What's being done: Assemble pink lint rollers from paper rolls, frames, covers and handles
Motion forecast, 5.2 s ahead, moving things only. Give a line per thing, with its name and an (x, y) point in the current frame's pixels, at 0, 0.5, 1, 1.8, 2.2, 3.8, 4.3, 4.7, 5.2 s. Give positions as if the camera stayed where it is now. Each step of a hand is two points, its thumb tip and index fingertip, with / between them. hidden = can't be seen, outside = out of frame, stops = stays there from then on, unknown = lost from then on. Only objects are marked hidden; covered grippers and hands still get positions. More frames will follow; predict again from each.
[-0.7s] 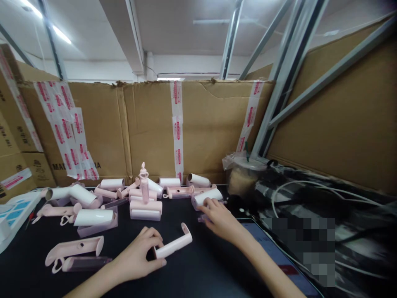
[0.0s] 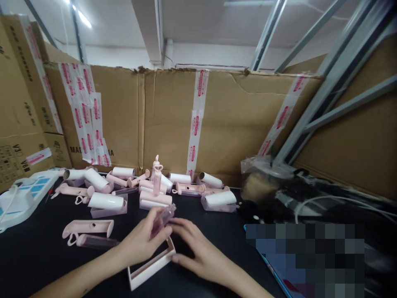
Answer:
pink roller frame: (152, 267) (173, 237) (187, 224) (185, 229) (187, 252) (190, 259) stops
translucent pink handle: (163, 219) (163, 220) (167, 228) (172, 233) (168, 248) (169, 274) stops
white paper roll: (220, 199) (220, 199) (220, 199) (220, 199) (219, 202) (158, 210) (170, 218) stops
translucent purple roller cover: (221, 208) (221, 208) (221, 208) (221, 208) (220, 210) (195, 233) (203, 239) stops
round pink end cap: hidden hidden hidden hidden hidden hidden (191, 219) (188, 221) (191, 208)
left hand: (169, 229)/(169, 212) (164, 223)/(165, 216) (169, 231)/(170, 223) (169, 240)/(170, 226) (173, 246)/(169, 249) (152, 209)/(152, 207) (161, 213)/(166, 212) (160, 213)/(167, 213) (158, 221)/(167, 215)
right hand: (176, 257)/(169, 230) (180, 252)/(175, 233) (188, 234)/(178, 212) (181, 242)/(172, 218) (236, 208)/(227, 189) (194, 235)/(196, 220) (197, 226)/(187, 205) (193, 231)/(186, 206) (204, 207)/(196, 197)

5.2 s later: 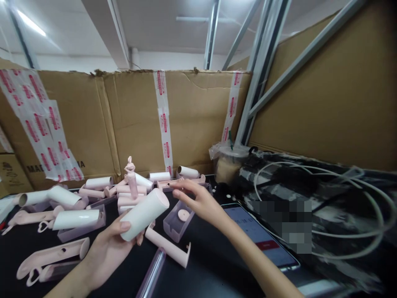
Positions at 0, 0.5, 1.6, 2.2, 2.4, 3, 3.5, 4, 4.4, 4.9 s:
pink roller frame: (167, 247) (167, 247) hidden (164, 239) (159, 226) (146, 234) (148, 248) (150, 254) (151, 255) (145, 238)
translucent pink handle: (153, 274) (153, 274) (153, 274) (149, 256) (144, 254) (144, 262) (144, 270) (146, 272) (145, 280) (142, 266)
white paper roll: (143, 214) (138, 228) (128, 211) (177, 196) (169, 204) (145, 217) (145, 229) (146, 234) (146, 235) (143, 222)
round pink end cap: (184, 214) hidden (149, 207) (157, 210) (159, 211) (167, 215) (165, 228) (166, 234) (164, 234) (163, 221)
left hand: (131, 221)/(141, 213) (142, 234)/(142, 205) (131, 210)/(135, 196) (154, 258)/(149, 209) (155, 243)/(138, 200) (131, 209)/(134, 206) (140, 214)/(149, 219) (141, 219)/(151, 224) (142, 220)/(152, 227) (138, 215)/(140, 213)
right hand: (176, 196)/(170, 189) (180, 217)/(183, 209) (147, 229)/(148, 199) (193, 188)/(187, 186) (184, 194)/(183, 194) (162, 225)/(157, 203) (164, 220)/(174, 230) (164, 224)/(180, 228) (163, 225)/(177, 234) (173, 204)/(169, 224)

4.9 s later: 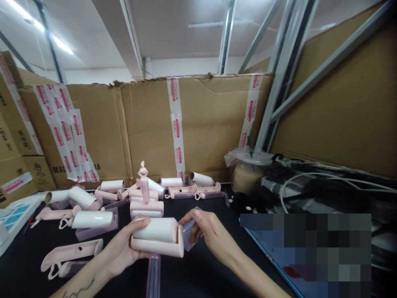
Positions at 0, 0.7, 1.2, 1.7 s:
pink roller frame: (157, 247) (153, 244) (191, 210) (173, 232)
translucent pink handle: (154, 276) (163, 279) (214, 189) (188, 211)
white paper roll: (155, 229) (154, 226) (198, 222) (178, 245)
left hand: (150, 221)/(152, 219) (146, 217)/(154, 215) (187, 255)/(169, 219) unknown
right hand: (187, 213)/(182, 234) (173, 257)/(159, 228) (200, 212)/(191, 206) (183, 234)/(175, 224)

